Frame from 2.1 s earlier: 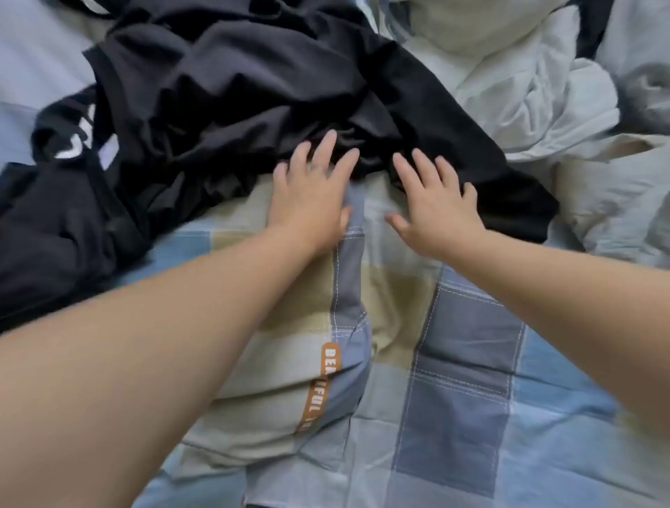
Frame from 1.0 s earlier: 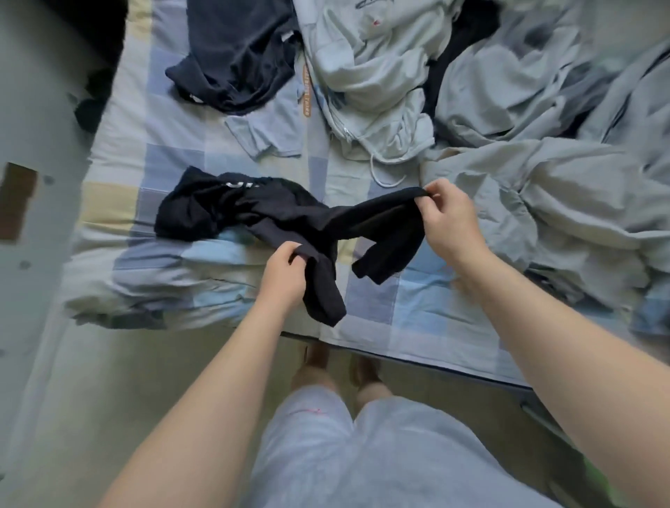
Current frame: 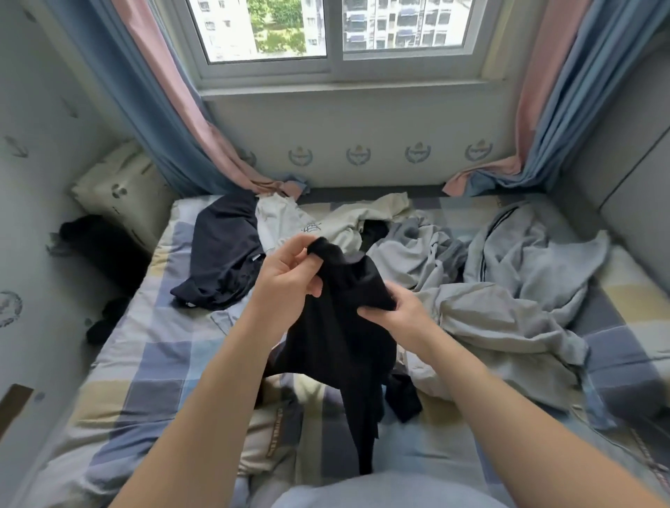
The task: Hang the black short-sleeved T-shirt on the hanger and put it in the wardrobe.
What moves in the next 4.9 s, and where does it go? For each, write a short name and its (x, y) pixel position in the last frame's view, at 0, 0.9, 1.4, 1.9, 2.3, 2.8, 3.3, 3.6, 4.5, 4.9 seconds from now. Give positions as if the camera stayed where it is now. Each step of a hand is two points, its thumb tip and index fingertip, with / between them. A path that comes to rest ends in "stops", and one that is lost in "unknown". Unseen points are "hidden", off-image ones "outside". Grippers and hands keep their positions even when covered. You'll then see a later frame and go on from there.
black short-sleeved T-shirt: (340, 330) (380, 322) (364, 348) (351, 357) (367, 351) (390, 341) (353, 358) (359, 348) (380, 381) (351, 382)
left hand: (316, 255)/(330, 255) (394, 304)/(382, 274) (332, 253)/(349, 264) (358, 227)/(375, 241) (352, 268)/(341, 250) (384, 323)/(385, 334) (340, 269)/(354, 280) (346, 279)/(349, 271) (354, 309)/(374, 309) (340, 306)/(355, 311)
right hand: (360, 314)/(363, 295) (387, 195)/(382, 198) (419, 240)/(424, 227) (361, 330)/(354, 324) (388, 306)/(391, 322) (407, 242)/(394, 244) (362, 370)/(368, 332) (391, 328)/(380, 323) (412, 299)/(425, 278) (387, 322)/(377, 327)

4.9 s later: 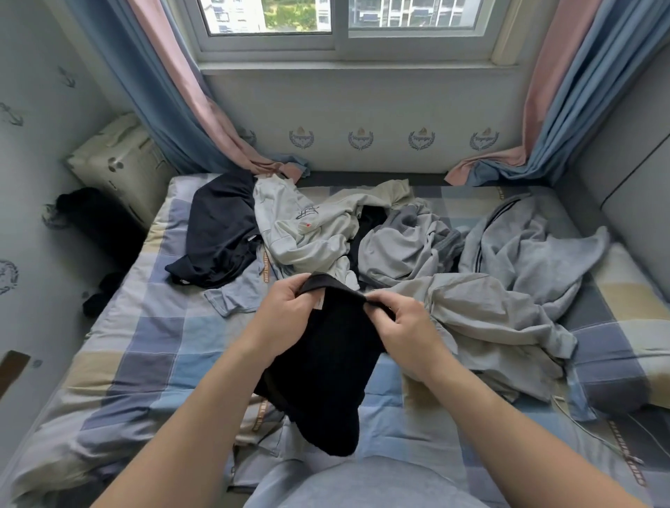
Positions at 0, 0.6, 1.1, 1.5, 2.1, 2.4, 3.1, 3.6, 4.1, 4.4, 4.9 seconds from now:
black short-sleeved T-shirt: (327, 361) (370, 367) (392, 402) (375, 444) outside hidden hidden hidden hidden hidden hidden
left hand: (320, 286)/(334, 292) (283, 331)/(304, 323) (349, 356)/(353, 358) (380, 410)/(381, 411) outside outside unknown
right hand: (367, 304)/(355, 308) (425, 309)/(432, 300) (516, 418)/(496, 402) outside outside unknown

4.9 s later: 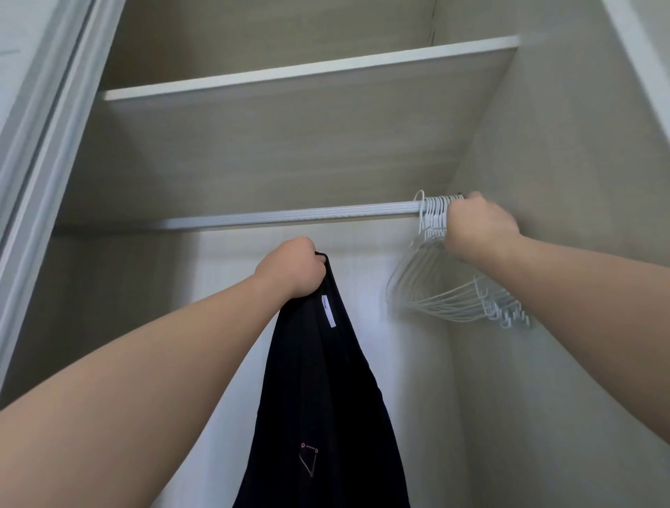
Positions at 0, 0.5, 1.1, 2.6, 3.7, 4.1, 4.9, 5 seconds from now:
black short-sleeved T-shirt: (322, 403) (281, 447) outside hidden hidden hidden hidden hidden
white wire hanger: (429, 267) (400, 286) (373, 458) hidden hidden hidden hidden hidden
left hand: (314, 255)/(304, 269) (270, 279)/(269, 293) (221, 348)/(223, 366) unknown
right hand: (455, 229)/(459, 215) (430, 285)/(424, 285) (379, 364)/(359, 369) unknown

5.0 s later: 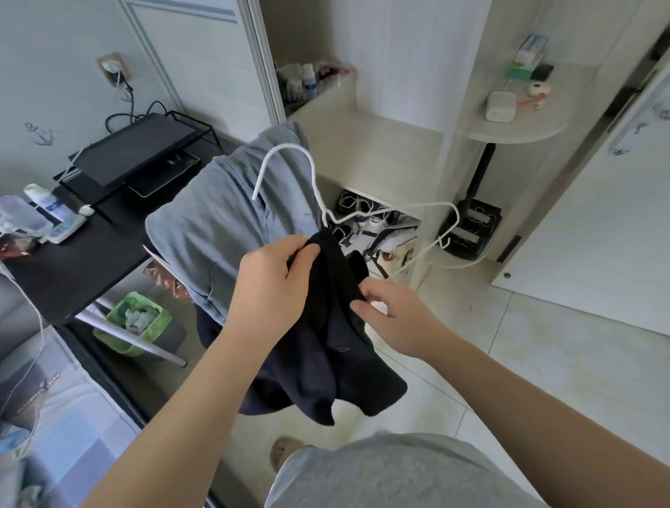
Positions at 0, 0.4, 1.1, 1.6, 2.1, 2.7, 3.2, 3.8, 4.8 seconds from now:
black short-sleeved T-shirt: (319, 346) (308, 337) (329, 351) (362, 335) (373, 334) (357, 327) (361, 341) (382, 346) (365, 330)
white wire hanger: (340, 239) (324, 245) (315, 289) (365, 279) (394, 260) (404, 258) (407, 259) (419, 262) (424, 252)
left hand: (309, 243)/(307, 267) (293, 248)/(286, 273) (291, 293)/(290, 314) (317, 287)/(320, 293) (289, 275)/(294, 273) (243, 271)/(256, 262) (289, 275)/(296, 267) (304, 275)/(309, 271) (256, 250)/(248, 280)
right hand: (353, 301)/(367, 311) (357, 329)/(371, 337) (401, 271)/(389, 272) (360, 269)/(368, 272) (396, 248)/(396, 262) (405, 248)/(406, 261) (409, 243)/(400, 257) (413, 246)/(407, 258) (428, 236)/(417, 252)

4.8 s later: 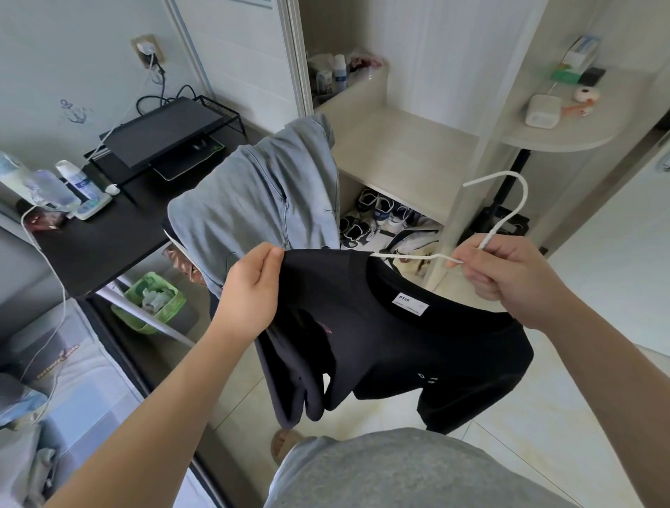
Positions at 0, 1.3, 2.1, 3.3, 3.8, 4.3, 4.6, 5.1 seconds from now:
black short-sleeved T-shirt: (382, 340) (359, 322) (358, 312) (417, 208) (385, 56) outside outside outside
white wire hanger: (452, 264) (354, 238) (347, 221) (426, 56) outside outside outside outside
left hand: (276, 247)/(266, 277) (263, 261)/(273, 263) (258, 255)/(270, 256) (378, 155)/(385, 152) (374, 53)/(379, 34) outside outside outside
right hand: (458, 248)/(445, 264) (476, 298)/(468, 300) (459, 243)/(449, 233) (448, 126)/(439, 132) outside outside outside outside

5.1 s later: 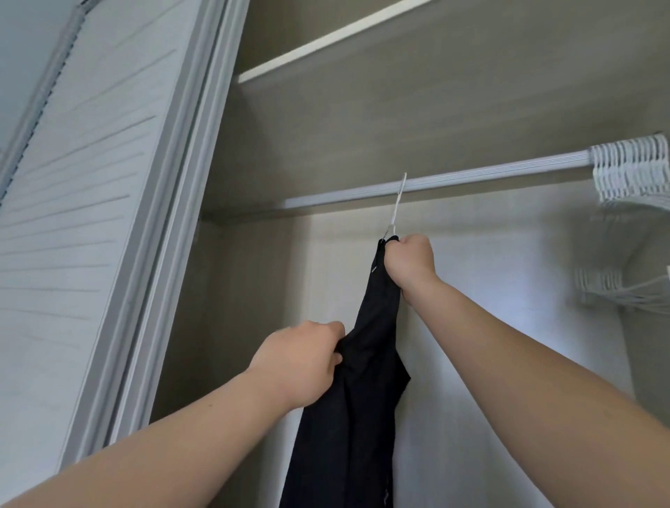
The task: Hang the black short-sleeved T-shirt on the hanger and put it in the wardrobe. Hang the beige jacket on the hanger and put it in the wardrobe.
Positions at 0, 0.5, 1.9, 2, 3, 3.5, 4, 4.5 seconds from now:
black short-sleeved T-shirt: (354, 393) (362, 386) (276, 384) (257, 384) (190, 376) (165, 479) hidden hidden
white wire hanger: (394, 230) (396, 211) (285, 242) (272, 244) (220, 252) hidden hidden hidden
left hand: (336, 348)/(329, 350) (333, 324)/(324, 327) (222, 346)/(226, 346) (209, 343)/(211, 346) (204, 341)/(188, 320) (30, 370)/(109, 246) unknown
right hand: (394, 247)/(399, 253) (395, 223)/(395, 224) (283, 260)/(295, 281) (273, 263)/(283, 284) (235, 265)/(247, 246) (173, 260)/(201, 207) unknown

